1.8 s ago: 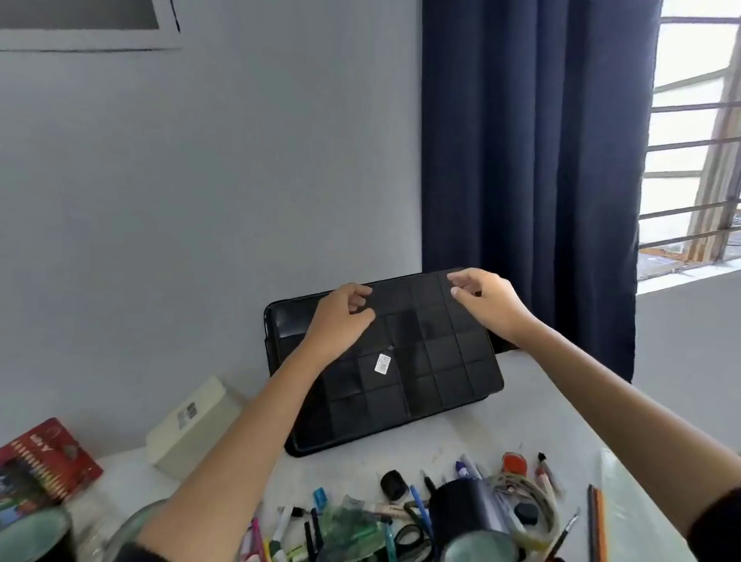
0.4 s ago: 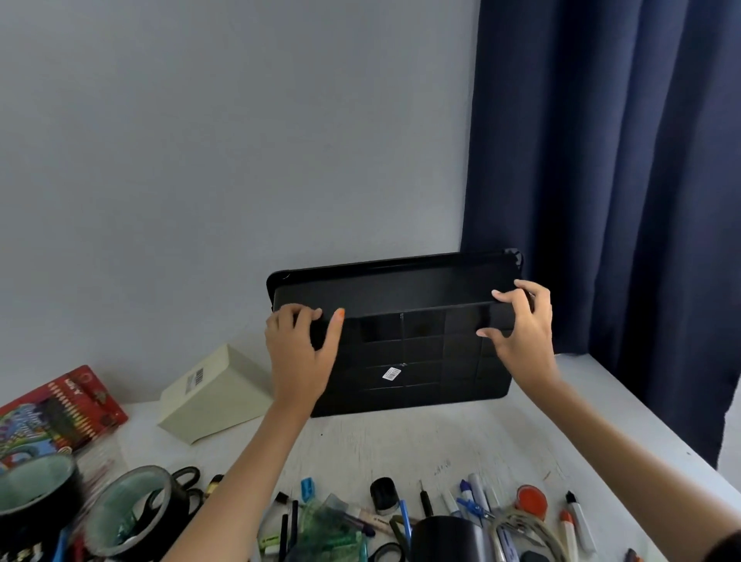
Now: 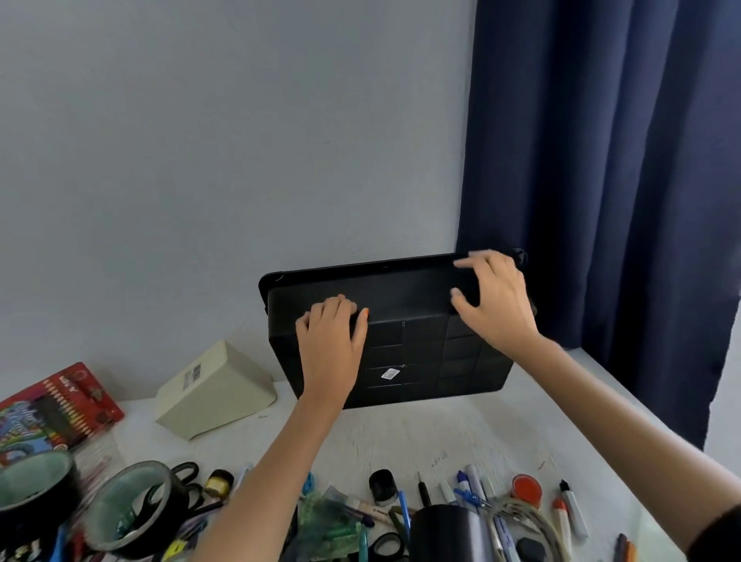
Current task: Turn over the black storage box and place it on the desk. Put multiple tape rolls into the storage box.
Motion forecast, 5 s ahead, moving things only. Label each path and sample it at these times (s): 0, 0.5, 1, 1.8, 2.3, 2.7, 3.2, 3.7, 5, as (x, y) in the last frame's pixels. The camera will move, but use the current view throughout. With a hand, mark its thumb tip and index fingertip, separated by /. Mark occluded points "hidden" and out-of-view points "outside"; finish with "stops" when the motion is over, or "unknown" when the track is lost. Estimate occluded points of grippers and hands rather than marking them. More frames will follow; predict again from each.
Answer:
black storage box: (394, 330) (408, 350) (426, 375) (426, 390) (406, 392) stops
black tape roll: (452, 536) (452, 536) (452, 536) (452, 536) (452, 536) (452, 536) (452, 536) (397, 510) (355, 375)
black tape roll: hidden outside outside outside outside outside outside outside (300, 375)
left hand: (360, 315)/(352, 314) (367, 339)/(353, 303) (386, 418)/(368, 401) (399, 461)/(368, 451) (365, 418)/(344, 448) (375, 426)/(377, 418) (379, 509)/(392, 499) (244, 553)/(163, 542) (310, 383)/(297, 396)
right hand: (454, 288)/(459, 261) (434, 348)/(439, 313) (455, 421)/(478, 402) (464, 456)/(480, 443) (444, 435)/(437, 437) (440, 427)/(424, 416) (418, 534)/(459, 504) (366, 498)/(405, 474) (341, 381)/(360, 382)

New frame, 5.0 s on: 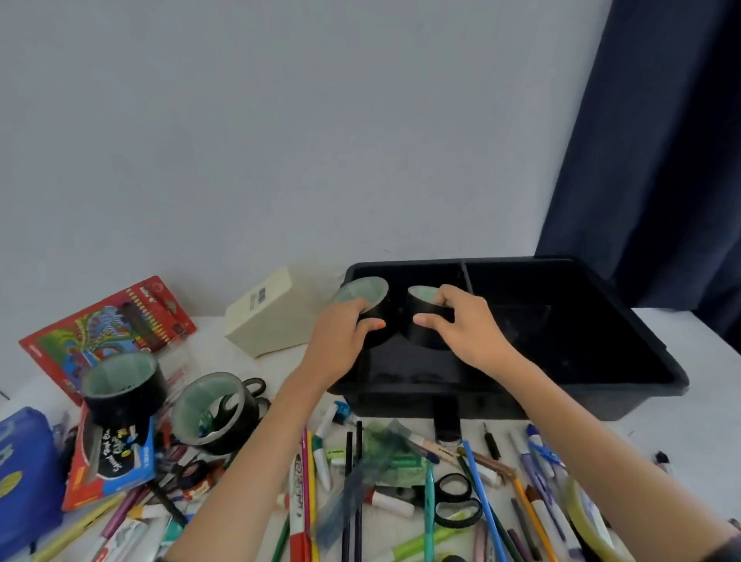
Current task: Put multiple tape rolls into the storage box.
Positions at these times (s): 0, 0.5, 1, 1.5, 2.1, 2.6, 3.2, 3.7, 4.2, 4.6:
black tape roll: (427, 313) (435, 310) (432, 297) stops
black tape roll: (367, 307) (384, 302) (383, 297) (384, 299) stops
black tape roll: (124, 389) (124, 389) (124, 389) (124, 389) (124, 389) (124, 389) (127, 384) (165, 328) (226, 324) (302, 302)
black tape roll: (215, 414) (215, 414) (215, 414) (215, 414) (215, 414) (215, 414) (216, 403) (241, 335) (291, 341) (389, 309)
red and blue pencil box: (111, 454) (111, 454) (111, 454) (111, 454) (111, 454) (111, 454) (111, 454) (185, 411) (264, 409) (262, 418)
left hand: (380, 315)/(366, 327) (395, 316)/(388, 322) (390, 317)/(395, 310) (390, 323)/(397, 302) (311, 298)/(319, 290) (125, 393)/(145, 376) (132, 402)/(132, 375) (174, 343)/(178, 330) (240, 331)/(239, 319) (314, 317)/(317, 301)
right hand: (414, 317)/(435, 320) (415, 328)/(421, 318) (427, 314)/(419, 307) (417, 333)/(419, 304) (373, 286)/(357, 281) (189, 430)/(193, 436) (198, 429)/(194, 407) (227, 359)/(220, 338) (284, 367)/(269, 345) (385, 336)/(367, 317)

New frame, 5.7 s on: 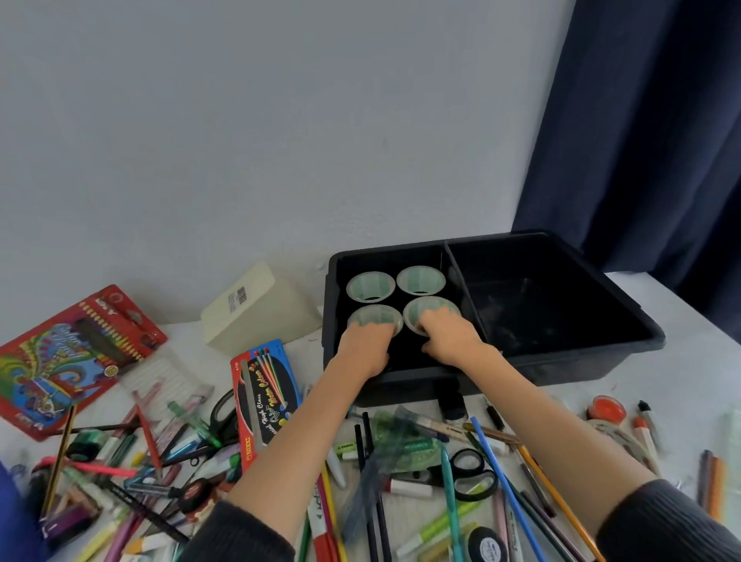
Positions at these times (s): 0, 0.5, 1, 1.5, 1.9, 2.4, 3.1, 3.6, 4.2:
thin yellowish tape roll: (623, 448) (623, 448) (623, 448) (605, 459) (551, 400) (407, 338) (412, 354) stops
left hand: (383, 344)/(387, 332) (397, 349)/(387, 348) (490, 334)/(508, 329) (568, 414)/(592, 420) (485, 366)/(511, 367) (353, 321)/(362, 306) (371, 346)/(374, 330) (370, 341)/(369, 315) (223, 322)/(229, 298)
right hand: (429, 343)/(428, 342) (412, 346)/(423, 345) (524, 344)/(497, 340) (581, 468)/(594, 485) (531, 390)/(530, 378) (418, 315)/(404, 306) (425, 333)/(419, 334) (411, 338)/(402, 327) (277, 319)/(267, 308)

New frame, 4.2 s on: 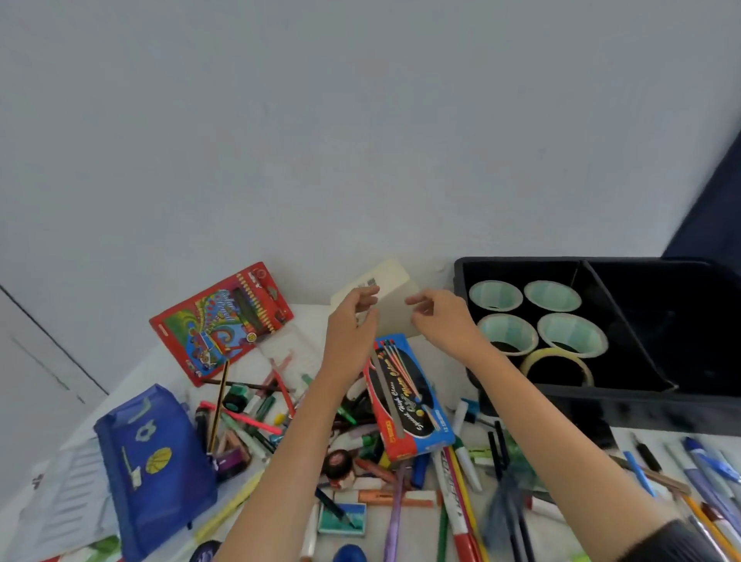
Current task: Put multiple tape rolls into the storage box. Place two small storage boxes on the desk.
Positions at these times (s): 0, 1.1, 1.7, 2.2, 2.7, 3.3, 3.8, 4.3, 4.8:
cream desk organizer: (384, 295) (354, 273) (378, 261) (422, 286) (429, 300) (429, 297) stops
left hand: (373, 308)/(380, 285) (329, 280)/(326, 272) (342, 283)/(368, 298) (397, 306)/(405, 315) (402, 301)/(412, 302) (400, 300)/(404, 316) (387, 296)/(388, 295) (251, 337)/(266, 325) (126, 371)/(148, 361)
right hand: (418, 312)/(406, 301) (379, 276)/(365, 234) (404, 259)/(402, 278) (457, 281)/(454, 298) (451, 295)/(467, 289) (453, 288)/(469, 291) (445, 285)/(456, 263) (304, 329)/(286, 331) (198, 361)/(180, 367)

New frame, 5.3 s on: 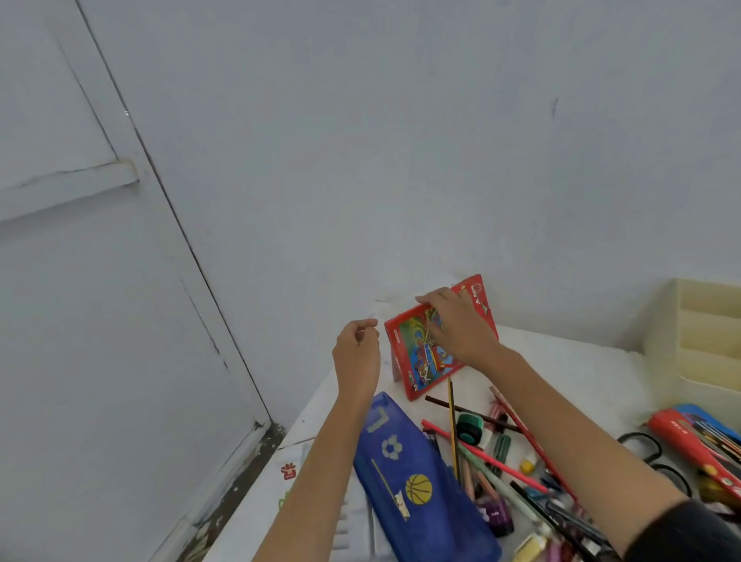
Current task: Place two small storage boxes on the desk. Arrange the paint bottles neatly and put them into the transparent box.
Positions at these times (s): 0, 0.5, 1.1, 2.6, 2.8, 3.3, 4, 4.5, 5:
translucent white desk organizer: (394, 319) (394, 319) (423, 295) (613, 263) (644, 268) (671, 309) (665, 296) (652, 296) (650, 304)
red colored pencil pack: (438, 338) (469, 363) (463, 381) stops
left hand: (365, 331)/(376, 321) (384, 328)/(394, 315) (429, 307)/(413, 287) (583, 278)/(540, 255) (605, 275)/(569, 247) (613, 325)/(621, 301) (613, 316)/(625, 320) (629, 331)/(591, 299) outside
right hand: (431, 319)/(418, 295) (502, 333)/(483, 343) (485, 319)/(475, 309) (563, 286)/(631, 268) (602, 296)/(657, 263) (676, 338)/(691, 319) (678, 342)/(678, 337) (685, 340)/(702, 326) outside

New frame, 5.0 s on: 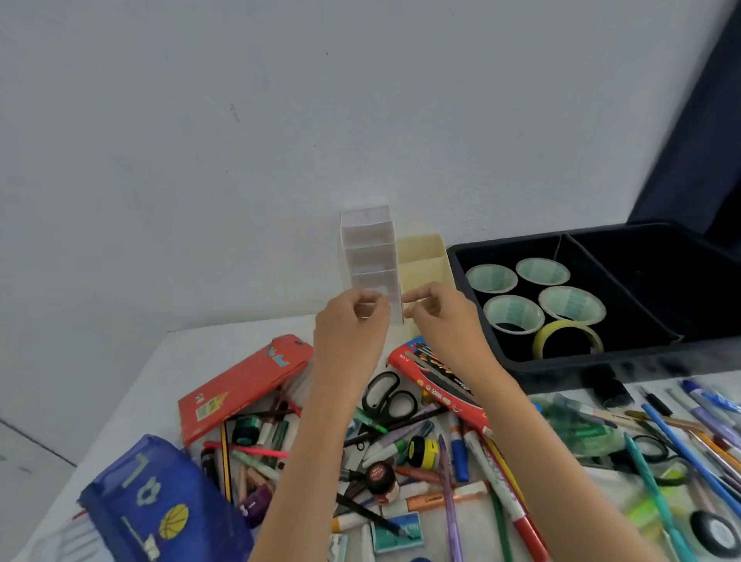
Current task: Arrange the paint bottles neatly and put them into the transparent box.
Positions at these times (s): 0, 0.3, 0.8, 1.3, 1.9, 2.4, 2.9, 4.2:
left hand: (381, 295)/(385, 291) (376, 366)/(389, 353) (463, 471)/(479, 460) outside outside outside outside outside
right hand: (420, 307)/(405, 300) (450, 362)/(432, 357) (540, 487)/(517, 479) outside outside outside outside outside

